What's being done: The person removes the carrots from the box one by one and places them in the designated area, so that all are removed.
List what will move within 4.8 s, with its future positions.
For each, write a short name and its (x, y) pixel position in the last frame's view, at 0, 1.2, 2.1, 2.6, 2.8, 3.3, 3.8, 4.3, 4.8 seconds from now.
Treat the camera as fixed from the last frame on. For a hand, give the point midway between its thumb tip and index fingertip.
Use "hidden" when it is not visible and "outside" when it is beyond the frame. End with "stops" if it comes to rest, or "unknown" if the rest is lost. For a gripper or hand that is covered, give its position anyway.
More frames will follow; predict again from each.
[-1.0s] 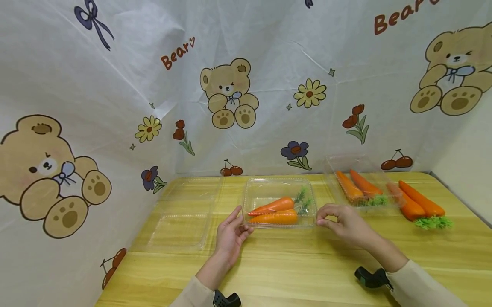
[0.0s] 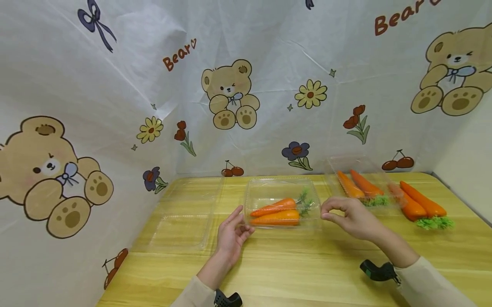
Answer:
right hand: (327, 218) (324, 178) (326, 143) (323, 147) (322, 151) (318, 160) (319, 160) (309, 159) (288, 180)

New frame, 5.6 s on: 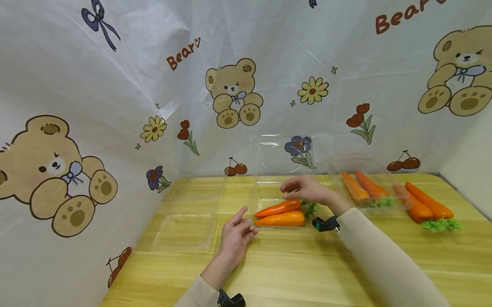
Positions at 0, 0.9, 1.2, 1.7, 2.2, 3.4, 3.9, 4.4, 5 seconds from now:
darker orange carrot: (282, 207) (280, 211) (281, 210) (281, 202) (281, 195) (291, 184) (300, 187) (322, 184) (359, 180)
right hand: (286, 195) (285, 210) (285, 212) (284, 205) (284, 196) (296, 186) (304, 188) (324, 184) (360, 180)

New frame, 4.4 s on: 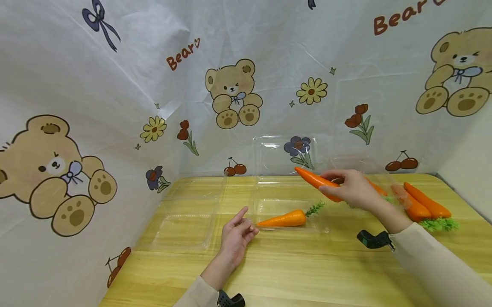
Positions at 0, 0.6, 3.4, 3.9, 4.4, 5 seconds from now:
darker orange carrot: (321, 184) (358, 180) hidden (449, 203) stops
right hand: (323, 184) (359, 180) unknown

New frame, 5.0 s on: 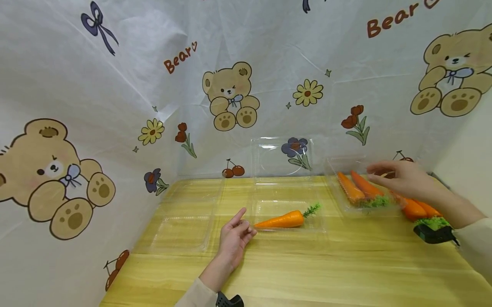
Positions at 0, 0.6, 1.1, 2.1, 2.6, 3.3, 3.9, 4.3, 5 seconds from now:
lighter orange carrot: (283, 221) (283, 221) (283, 221) (283, 221) (283, 221) (284, 224) (283, 223) (283, 219) (286, 201)
right hand: (371, 176) (328, 187) (311, 193) (290, 203) (288, 209) (288, 223) (288, 224) (288, 221) (290, 202)

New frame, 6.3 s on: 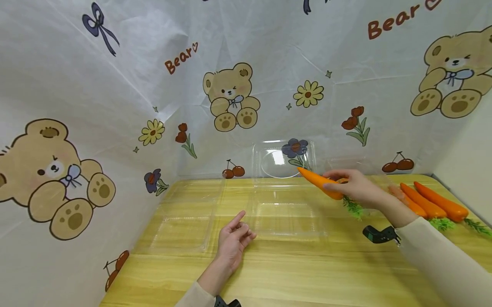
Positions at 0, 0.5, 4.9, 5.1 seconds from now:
lighter orange carrot: (323, 184) (351, 181) (455, 205) (455, 205)
right hand: (326, 183) (356, 179) unknown

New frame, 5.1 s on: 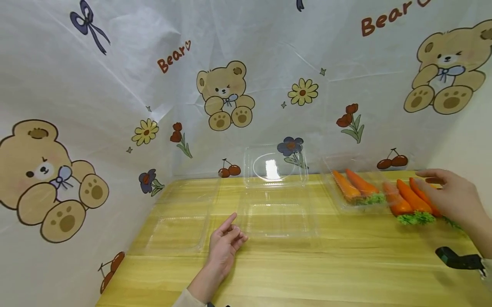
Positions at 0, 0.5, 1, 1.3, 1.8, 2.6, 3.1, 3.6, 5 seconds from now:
clear plastic clamshell box: (278, 207) (277, 209) (277, 210) (276, 212) (272, 214) (262, 215) (253, 215) (247, 216) (246, 218)
left hand: (240, 222) (239, 224) (239, 225) (237, 227) (233, 230) (223, 233) (214, 234) (208, 234) (219, 227)
right hand: (423, 179) (347, 205) (315, 214) (314, 212) (311, 215) (304, 216) (295, 215) (288, 217) (313, 215)

